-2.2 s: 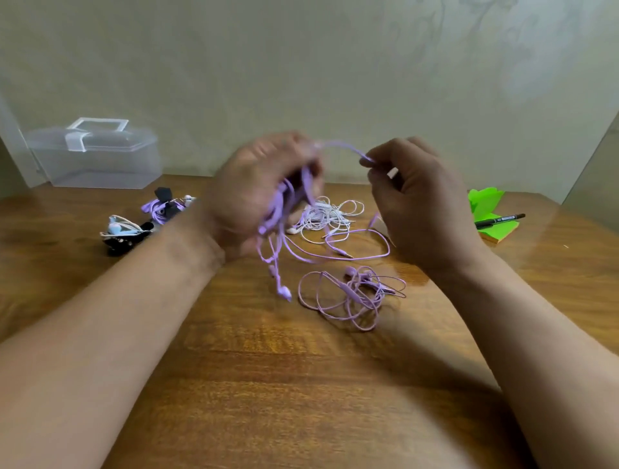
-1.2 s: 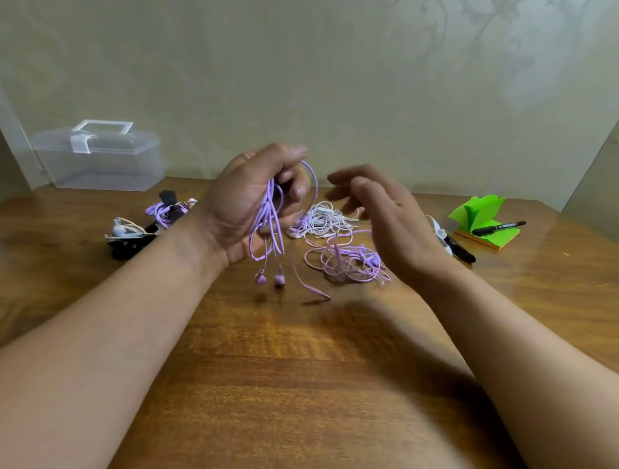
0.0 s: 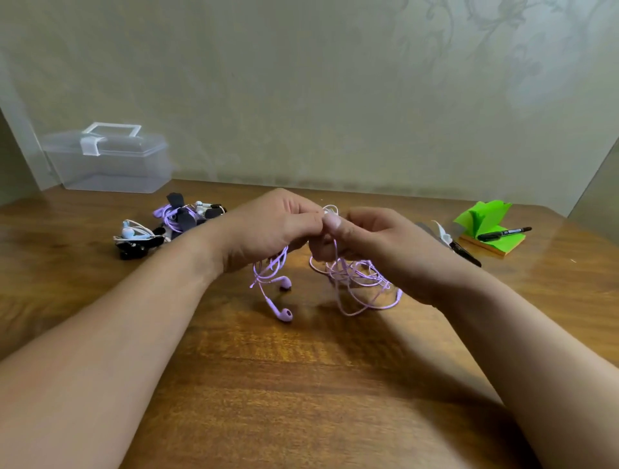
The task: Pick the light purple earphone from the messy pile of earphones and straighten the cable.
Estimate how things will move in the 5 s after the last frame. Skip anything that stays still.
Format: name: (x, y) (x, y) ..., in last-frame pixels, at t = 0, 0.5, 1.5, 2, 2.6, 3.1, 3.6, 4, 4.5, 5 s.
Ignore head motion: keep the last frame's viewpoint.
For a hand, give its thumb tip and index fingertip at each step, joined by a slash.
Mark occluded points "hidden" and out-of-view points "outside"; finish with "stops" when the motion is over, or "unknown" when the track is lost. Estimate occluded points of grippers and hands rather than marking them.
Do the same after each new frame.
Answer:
light purple earphone: (285, 263) (306, 246) (321, 223) (310, 191) (316, 225) (299, 220) (331, 218) (339, 246) (322, 206) (335, 204)
left hand: (324, 224)/(313, 251) (329, 203)/(316, 229) (313, 213)/(299, 219) (301, 198)/(276, 208) (310, 204)/(289, 208) (280, 167)/(257, 171) (320, 188)/(323, 211) (334, 224)/(324, 238) (312, 215)/(316, 230) (317, 203)/(302, 225)
right hand: (325, 213)/(320, 244) (347, 271)/(347, 277) (345, 206)/(334, 223) (408, 168)/(421, 174) (326, 243)/(324, 244) (356, 227)/(362, 239) (350, 214)/(344, 263) (337, 215)/(340, 228) (384, 195)/(378, 212) (361, 188)/(383, 218)

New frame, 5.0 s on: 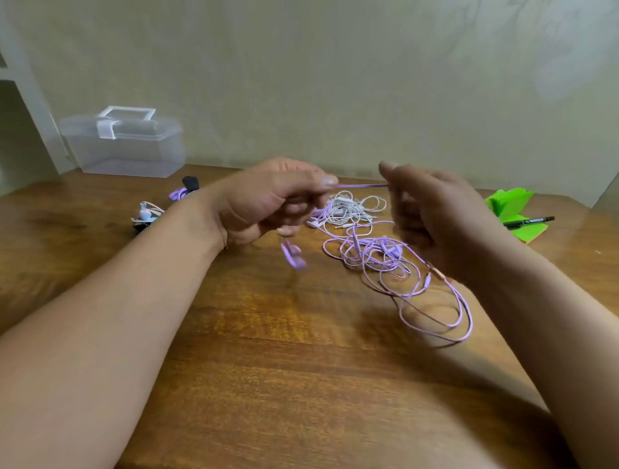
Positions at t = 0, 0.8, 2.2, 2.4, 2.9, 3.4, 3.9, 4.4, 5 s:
light purple earphone: (353, 187) (358, 237) (370, 212) (349, 189) (357, 194) (366, 201) (351, 197) (361, 211) (345, 177)
left hand: (334, 185)/(319, 207) (347, 227)/(347, 238) (368, 213)/(399, 190) (352, 183)/(370, 160) (361, 181)/(378, 170) (371, 193)/(389, 180) (353, 179)/(370, 177) (357, 206)/(377, 194) (343, 178)/(362, 161)
right hand: (380, 170)/(402, 201) (381, 184)/(385, 200) (389, 183)/(381, 194) (365, 199)/(345, 201) (372, 189)/(363, 205) (391, 182)/(376, 192) (357, 207)/(366, 229) (375, 198)/(373, 191) (354, 204)/(339, 209)

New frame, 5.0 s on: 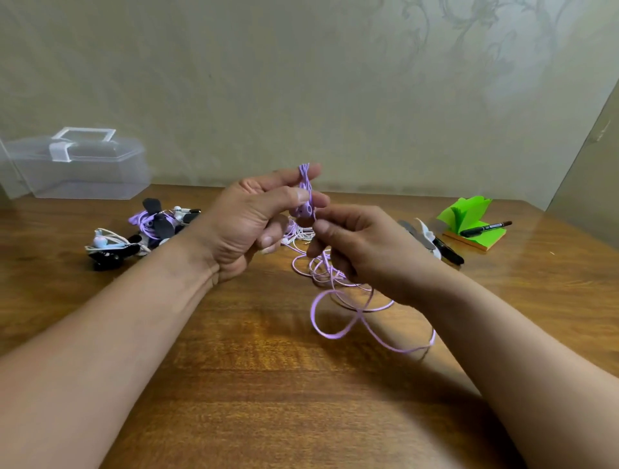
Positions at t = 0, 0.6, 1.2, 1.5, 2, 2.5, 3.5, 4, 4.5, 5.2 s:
light purple earphone: (306, 195) (336, 230) (338, 225) (313, 190) (321, 226) (328, 217) (302, 204) (338, 231) (302, 194) (332, 220)
left hand: (304, 196)/(322, 178) (325, 245)/(339, 237) (330, 237)/(342, 240) (313, 194)/(333, 178) (310, 227)/(337, 212) (322, 221)/(357, 208) (296, 217)/(308, 198) (331, 226)/(359, 219) (293, 197)/(317, 183) (322, 218)/(352, 207)
right hand: (316, 221)/(302, 227) (343, 207)/(342, 211) (362, 187)/(355, 181) (321, 233)/(316, 240) (334, 224)/(330, 234) (334, 209)/(340, 244) (311, 227)/(323, 253) (341, 196)/(346, 222) (311, 221)/(296, 235) (334, 208)/(333, 219)

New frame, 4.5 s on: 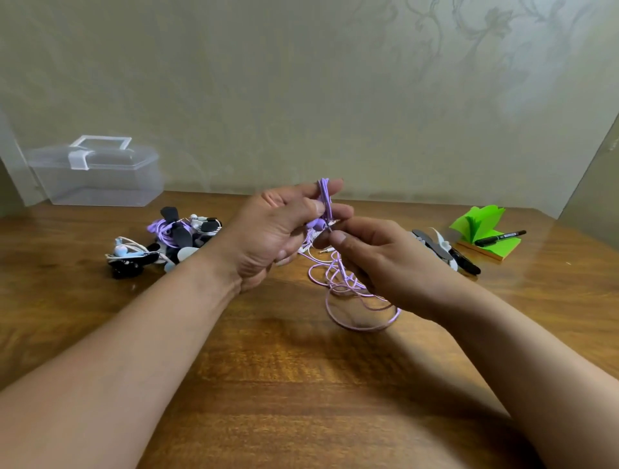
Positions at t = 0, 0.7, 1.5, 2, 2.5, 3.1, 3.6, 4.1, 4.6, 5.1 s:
light purple earphone: (324, 206) (354, 232) (345, 265) (322, 204) (357, 246) (336, 212) (334, 218) (338, 237) (339, 233) (340, 232)
left hand: (315, 208)/(338, 195) (347, 231)/(375, 220) (330, 272)/(364, 266) (311, 216)/(329, 191) (353, 261)/(374, 257) (331, 222)/(347, 204) (331, 235)/(343, 224) (336, 246)/(345, 250) (333, 238)/(342, 244) (333, 240)/(341, 242)
right hand: (333, 232)/(317, 246) (356, 220)/(354, 231) (369, 212)/(370, 231) (328, 238)/(330, 254) (366, 208)/(363, 224) (337, 239)/(345, 241) (345, 230)/(355, 228) (350, 221)/(357, 231) (406, 240)/(419, 242) (417, 245)/(414, 237)

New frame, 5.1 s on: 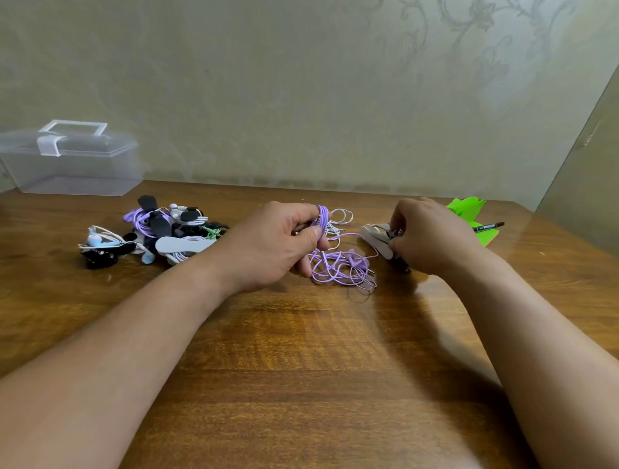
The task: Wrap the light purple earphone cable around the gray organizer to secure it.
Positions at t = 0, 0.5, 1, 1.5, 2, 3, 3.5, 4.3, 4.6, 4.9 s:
light purple earphone: (321, 221) (309, 201) (287, 188) (300, 192) (335, 206) (306, 219) (319, 212) (320, 218) (313, 216) (303, 215)
gray cable organizer: (389, 234) (382, 238) (349, 214) (340, 219) (347, 214) (330, 207) (334, 204) (336, 221) (331, 223) (323, 210)
left hand: (314, 229)/(323, 232) (296, 210)/(319, 216) (276, 191)/(290, 198) (290, 199)/(302, 208) (324, 214)/(334, 230) (312, 200)/(325, 215) (316, 207)/(324, 207) (313, 203)/(317, 213) (311, 203)/(306, 206) (298, 199)/(293, 212)
right hand: (399, 236)/(396, 227) (387, 238)/(398, 237) (339, 196)/(343, 216) (332, 202)/(335, 221) (354, 188)/(342, 210) (325, 203)/(337, 211) (336, 198)/(343, 206) (332, 219)/(347, 223) (318, 218)/(335, 224) (320, 220)/(320, 226)

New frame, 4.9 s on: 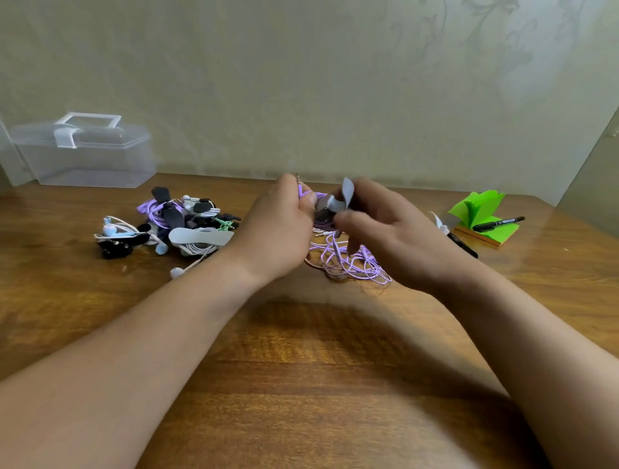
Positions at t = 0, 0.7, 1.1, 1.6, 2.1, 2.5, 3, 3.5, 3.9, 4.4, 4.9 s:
light purple earphone: (317, 206) (327, 219) (327, 223) (334, 217) (339, 221) (327, 252) (348, 215) (349, 215) (348, 216) (343, 227) (349, 216)
gray cable organizer: (339, 200) (334, 197) (333, 213) (339, 209) (343, 218) (324, 249) (344, 207) (341, 210) (342, 212) (338, 229) (341, 206)
left hand: (312, 190)/(306, 203) (321, 197)/(332, 211) (320, 201)/(320, 212) (315, 207)/(332, 206) (326, 192)/(339, 220) (332, 197)/(329, 231) (320, 220)/(335, 213) (332, 207)/(337, 213) (330, 206)/(337, 216) (320, 217)/(326, 232) (332, 209)/(339, 219)
right hand: (335, 211)/(335, 217) (331, 207)/(325, 204) (334, 210)/(335, 223) (337, 212)/(340, 215) (355, 215)/(338, 226) (334, 239)/(330, 243) (362, 202)/(349, 210) (362, 202)/(336, 214) (364, 203)/(337, 213) (360, 214)/(348, 222) (356, 198)/(332, 213)

